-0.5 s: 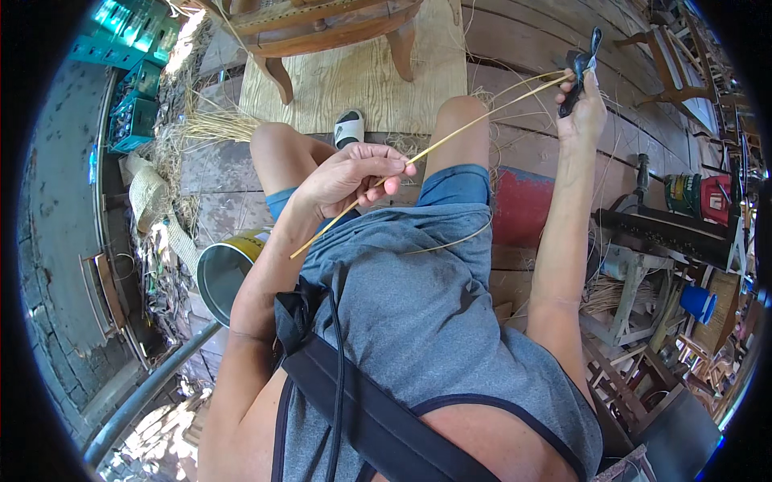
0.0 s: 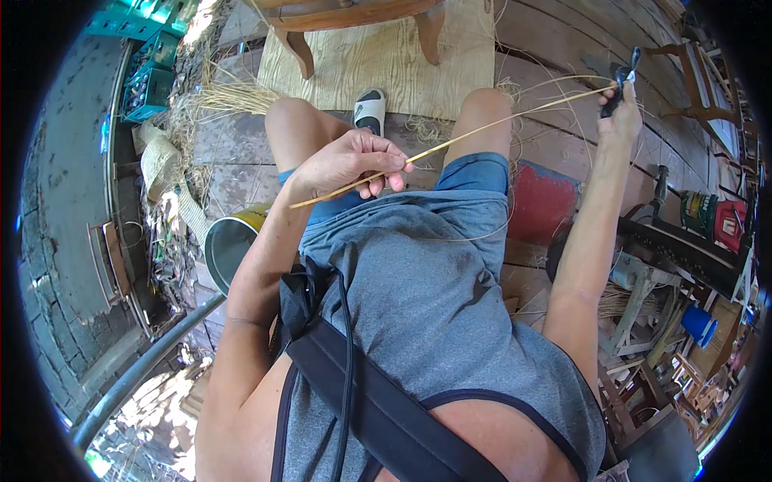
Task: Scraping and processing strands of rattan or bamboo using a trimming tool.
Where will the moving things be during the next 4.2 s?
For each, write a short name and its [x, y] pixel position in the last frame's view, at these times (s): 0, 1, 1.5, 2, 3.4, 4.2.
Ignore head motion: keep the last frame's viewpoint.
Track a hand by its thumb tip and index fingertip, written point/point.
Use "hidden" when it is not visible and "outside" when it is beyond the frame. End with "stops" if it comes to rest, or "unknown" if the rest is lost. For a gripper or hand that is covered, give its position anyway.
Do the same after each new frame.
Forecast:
black metal spokeshave trimming tool: [622, 80] [599, 168] [556, 147] [526, 129] [453, 144] [463, 102]
long thin rattan strand: [482, 128] [493, 231] [507, 174] [490, 193] [492, 146] [423, 164]
left hand: [401, 160]/[409, 170] [463, 244]/[463, 238] [472, 180]/[474, 186] [428, 208]/[441, 209] [454, 169]/[442, 172] [355, 226]/[352, 229]
right hand: [628, 83]/[619, 77] [605, 171]/[593, 165] [573, 168]/[550, 152] [560, 143]/[534, 136] [468, 159]/[462, 165] [492, 108]/[470, 120]

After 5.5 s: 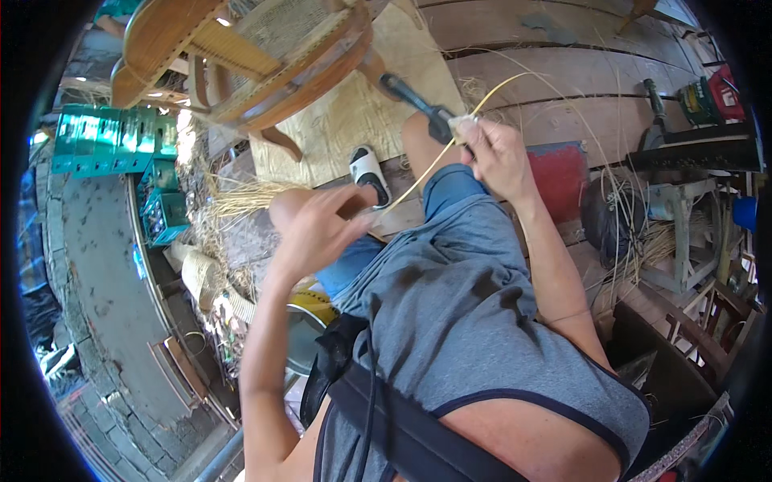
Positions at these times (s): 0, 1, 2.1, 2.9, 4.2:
black metal spokeshave trimming tool: [439, 122] [462, 126] [473, 99] [485, 79] [494, 75]
long thin rattan strand: [425, 176] [440, 178] [418, 197] [418, 184] [418, 180]
left hand: [360, 220]/[351, 208] [395, 235]/[384, 211] [352, 278]/[343, 265] [335, 280]/[330, 287] [323, 287]/[323, 288]
right hand: [463, 120]/[453, 128] [483, 130]/[473, 144] [496, 104]/[482, 112] [513, 83]/[494, 88] [519, 77]/[503, 85]

